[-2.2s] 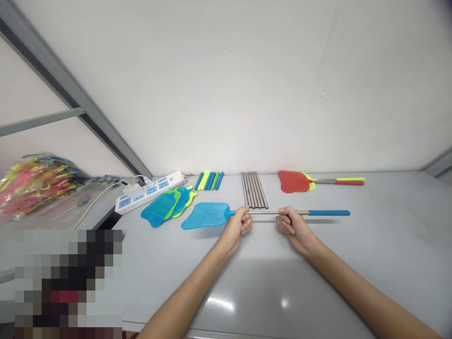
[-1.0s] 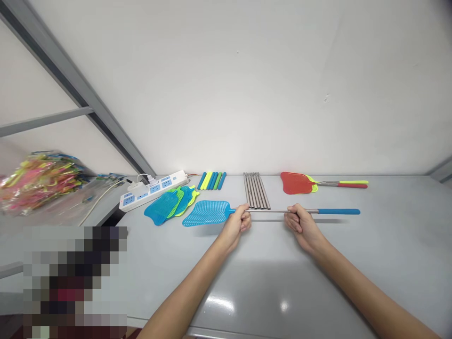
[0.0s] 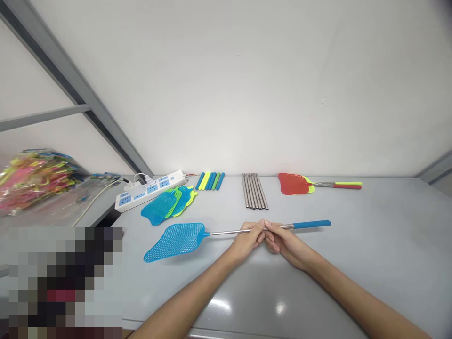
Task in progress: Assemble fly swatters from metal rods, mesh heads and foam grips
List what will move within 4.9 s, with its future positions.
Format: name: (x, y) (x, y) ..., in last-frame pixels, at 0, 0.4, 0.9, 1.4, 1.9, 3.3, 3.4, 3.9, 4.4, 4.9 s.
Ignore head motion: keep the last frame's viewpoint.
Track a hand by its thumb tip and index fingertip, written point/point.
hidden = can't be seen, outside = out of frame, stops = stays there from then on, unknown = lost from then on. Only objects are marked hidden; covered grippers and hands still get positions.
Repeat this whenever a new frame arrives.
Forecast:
blue telescopic fly swatter: (242, 231) (244, 229) (243, 224) (242, 219) (243, 215) (252, 213) (251, 214) (251, 216) (245, 217) (237, 224)
left hand: (264, 221)/(261, 244) (265, 222)/(260, 240) (262, 218)/(254, 232) (258, 212)/(252, 227) (256, 210)/(248, 223) (248, 209)/(239, 220) (249, 209)/(241, 221) (248, 209)/(244, 221) (252, 210)/(246, 223) (261, 215)/(255, 231)
right hand: (270, 220)/(275, 242) (271, 222)/(277, 242) (271, 218)/(280, 234) (273, 213)/(282, 227) (276, 210)/(285, 224) (283, 208)/(291, 222) (284, 208)/(291, 223) (284, 210)/(289, 226) (282, 210)/(286, 227) (276, 215)/(280, 233)

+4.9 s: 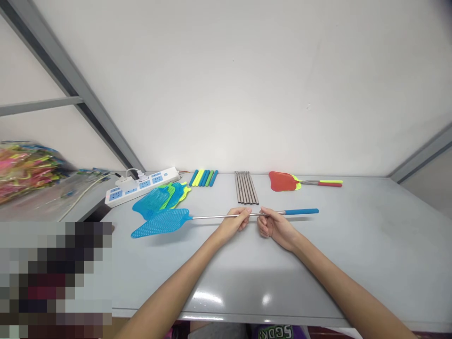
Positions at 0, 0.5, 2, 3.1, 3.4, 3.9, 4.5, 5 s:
blue telescopic fly swatter: (228, 216) (227, 217) (229, 217) (231, 208) (232, 206) stops
left hand: (251, 208)/(245, 223) (252, 209)/(248, 224) (252, 210)/(246, 227) (243, 204)/(230, 214) (241, 202)/(228, 212) (239, 201)/(225, 211) (235, 200)/(221, 210) (235, 199)/(221, 211)
right hand: (265, 207)/(268, 223) (263, 207)/(267, 223) (263, 211)/(268, 225) (272, 205)/(283, 216) (274, 203)/(285, 214) (276, 203)/(287, 213) stops

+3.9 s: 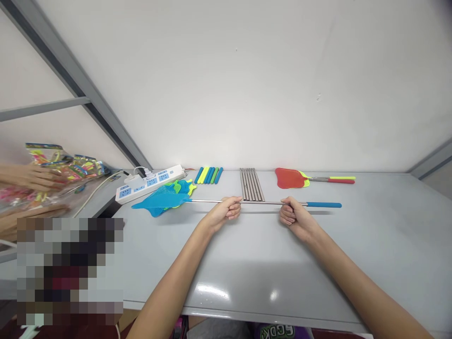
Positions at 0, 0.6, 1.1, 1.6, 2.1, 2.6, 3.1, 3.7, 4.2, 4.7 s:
blue telescopic fly swatter: (237, 202) (238, 201) (237, 201) (235, 198) (239, 199) (231, 205) (221, 218) (221, 218) (220, 218) (217, 218)
left hand: (243, 199)/(229, 209) (240, 197)/(226, 208) (239, 197)/(226, 208) (235, 193)/(223, 206) (236, 192)/(227, 207) (247, 200)/(237, 214) (262, 210)/(257, 231) (261, 211)/(262, 232) (261, 212)/(260, 230) (262, 212)/(257, 227)
right hand: (283, 200)/(295, 211) (285, 199)/(296, 210) (286, 198)/(295, 211) (289, 196)/(294, 211) (287, 198)/(292, 212) (278, 203)/(282, 218) (269, 213)/(271, 229) (268, 214)/(271, 229) (268, 214)/(271, 229) (268, 213)/(280, 226)

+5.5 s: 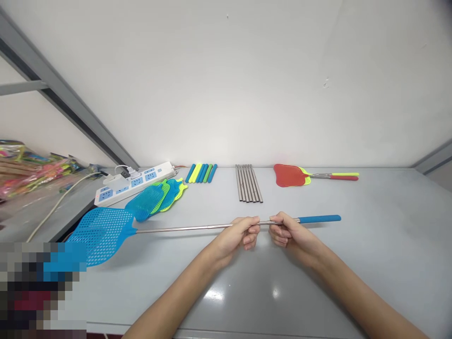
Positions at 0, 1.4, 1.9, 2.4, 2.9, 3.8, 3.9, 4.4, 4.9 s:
blue telescopic fly swatter: (208, 227) (213, 218) (218, 216) (217, 217) (217, 212) (217, 208) stops
left hand: (259, 218)/(250, 235) (253, 211)/(242, 225) (250, 210)/(240, 223) (250, 210)/(239, 223) (246, 207)/(233, 219) (239, 205)/(227, 217) (239, 205)/(226, 216) (235, 203)/(223, 214) (235, 202)/(222, 212)
right hand: (272, 219)/(288, 233) (283, 210)/(296, 220) (285, 208)/(299, 219) (286, 208)/(299, 217) (289, 207)/(301, 215) (293, 205)/(306, 212) (294, 204)/(307, 212) (296, 203)/(308, 211) (298, 201)/(308, 209)

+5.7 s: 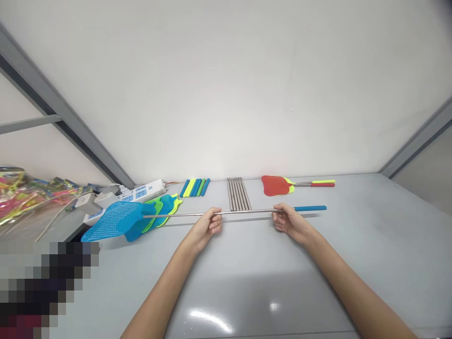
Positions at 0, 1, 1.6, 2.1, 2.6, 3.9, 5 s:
blue telescopic fly swatter: (207, 214) (207, 216) (203, 221) (198, 222) (201, 226) (203, 229) (199, 228)
left hand: (221, 209)/(212, 220) (223, 206)/(216, 221) (228, 211)/(220, 226) (229, 213)/(221, 227) (231, 215)/(224, 228) (232, 215)/(229, 228) (232, 214)/(228, 228)
right hand: (275, 207)/(280, 219) (278, 203)/(284, 217) (274, 207)/(275, 218) (273, 210)/(273, 217) (274, 213)/(278, 218) (274, 211)/(278, 213) (276, 205)/(273, 207)

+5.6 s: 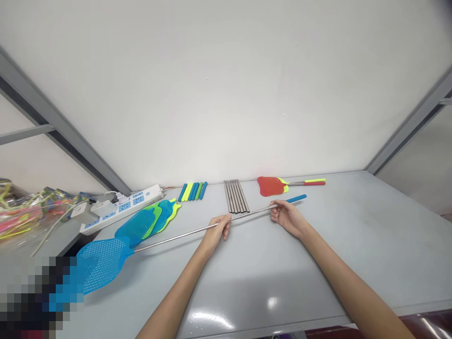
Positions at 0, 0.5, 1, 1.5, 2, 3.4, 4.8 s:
blue telescopic fly swatter: (200, 231) (201, 230) (200, 232) (195, 225) (190, 225) (184, 228) (190, 230)
left hand: (230, 216)/(228, 229) (230, 216)/(228, 229) (230, 216)/(227, 230) (224, 213)/(220, 228) (222, 211)/(219, 225) (233, 217)/(229, 233) (236, 220)/(225, 232)
right hand: (277, 201)/(274, 204) (277, 201)/(274, 204) (277, 202)/(279, 205) (275, 203)/(276, 207) (265, 213)/(264, 214) (254, 219)/(245, 220) (265, 217)/(264, 217)

